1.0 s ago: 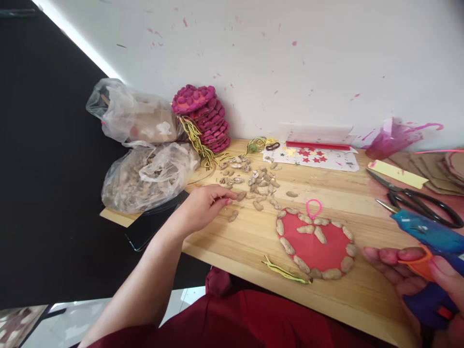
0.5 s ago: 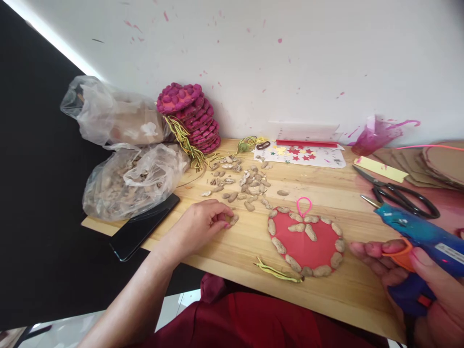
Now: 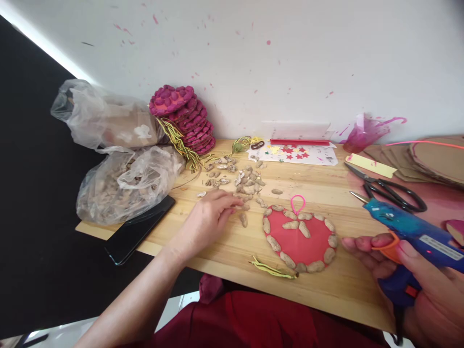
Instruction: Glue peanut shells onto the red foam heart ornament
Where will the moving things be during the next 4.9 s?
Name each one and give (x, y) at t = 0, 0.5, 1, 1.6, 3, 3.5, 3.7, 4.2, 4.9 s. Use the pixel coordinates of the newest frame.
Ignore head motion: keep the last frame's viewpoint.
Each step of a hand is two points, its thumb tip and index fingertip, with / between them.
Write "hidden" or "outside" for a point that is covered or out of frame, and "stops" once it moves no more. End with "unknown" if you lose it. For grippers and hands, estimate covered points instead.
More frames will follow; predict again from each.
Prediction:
blue hot glue gun: hidden (413, 240) (414, 239) (423, 241) (434, 245) (424, 246) (424, 246) (427, 246) (431, 246)
peanut shell: (244, 219) (244, 219) (243, 221) hidden (302, 237) stops
peanut shell: (245, 206) (237, 211) hidden hidden hidden (237, 221) (243, 223) (261, 228) hidden
left hand: (233, 209)/(245, 207) (234, 211)/(241, 212) (241, 224)/(251, 212) (277, 231)/(297, 215) (295, 236)/(305, 230) (233, 221)/(238, 208) (234, 221)/(245, 215) (253, 231)/(272, 216) (294, 235)/(316, 225)

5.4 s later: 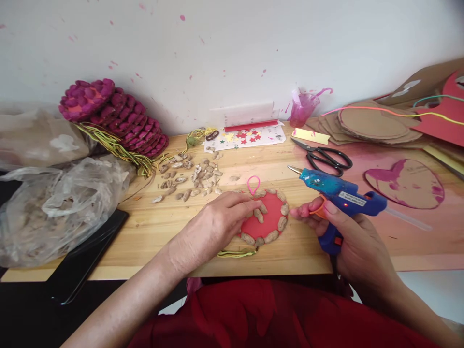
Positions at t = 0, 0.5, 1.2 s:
left hand: (247, 217)/(265, 205) (244, 214)/(260, 204) (259, 202)/(263, 204)

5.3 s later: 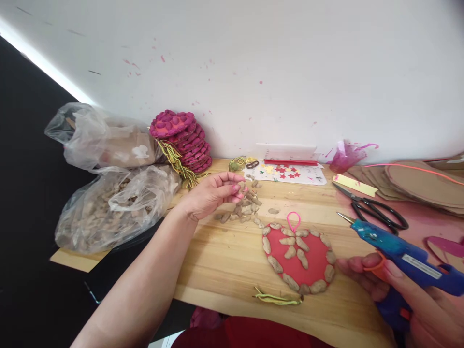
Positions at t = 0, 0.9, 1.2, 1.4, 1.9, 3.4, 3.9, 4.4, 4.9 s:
blue hot glue gun: (400, 259) (318, 188) (378, 249) outside outside outside stops
black scissors: (368, 208) (368, 208) (368, 208) (368, 208) (368, 208) (318, 203) (307, 213) (306, 208) (303, 210)
peanut shell: (241, 189) (258, 197) (259, 195) (264, 198) (263, 201) (265, 198) (280, 214) (277, 212) (281, 213)
left hand: (243, 187)/(242, 181) (258, 199)/(260, 188) (262, 199)/(259, 188) (267, 201)/(261, 190) (269, 205)/(264, 193) (264, 197)/(265, 188) (279, 213)/(278, 209) (276, 208)/(274, 205) (283, 218)/(278, 210)
right hand: (375, 257)/(366, 261) (299, 200)/(299, 204) (368, 260)/(372, 249) (452, 288)/(451, 272) outside (288, 217)/(296, 212) (280, 218)/(285, 214) (281, 219)/(287, 215) (280, 218)/(290, 219)

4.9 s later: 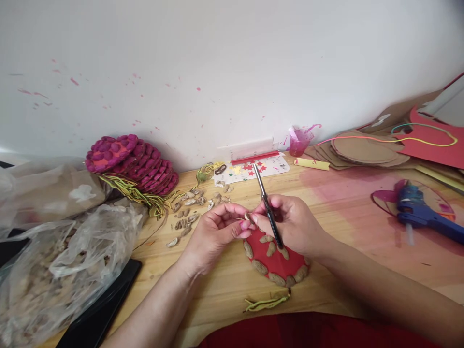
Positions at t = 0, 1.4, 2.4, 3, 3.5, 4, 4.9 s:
black scissors: (268, 207) (261, 226) stops
peanut shell: (248, 217) (228, 204) stops
left hand: (250, 223)/(245, 214) (231, 209)/(224, 200) (229, 207)/(223, 195) (228, 209)/(224, 195) (226, 205)/(221, 193) (228, 207)/(222, 195) (226, 208)/(225, 196)
right hand: (248, 223)/(258, 220) (250, 234)/(269, 228) (250, 230)/(273, 229) (251, 227)/(275, 229) stops

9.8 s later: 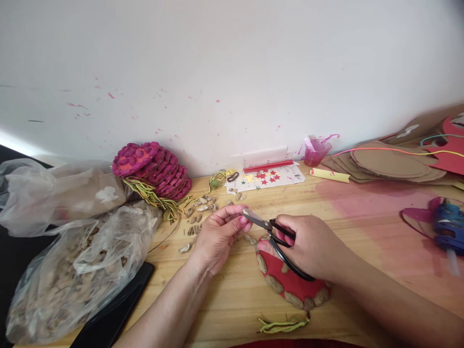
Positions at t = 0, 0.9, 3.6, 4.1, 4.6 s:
black scissors: (277, 238) (278, 238) (324, 204) stops
peanut shell: (246, 214) (247, 213) (227, 258) stops
left hand: (250, 218)/(244, 209) (251, 219)/(245, 210) (230, 262)/(234, 260) (194, 204)/(203, 200) (204, 212)/(209, 207)

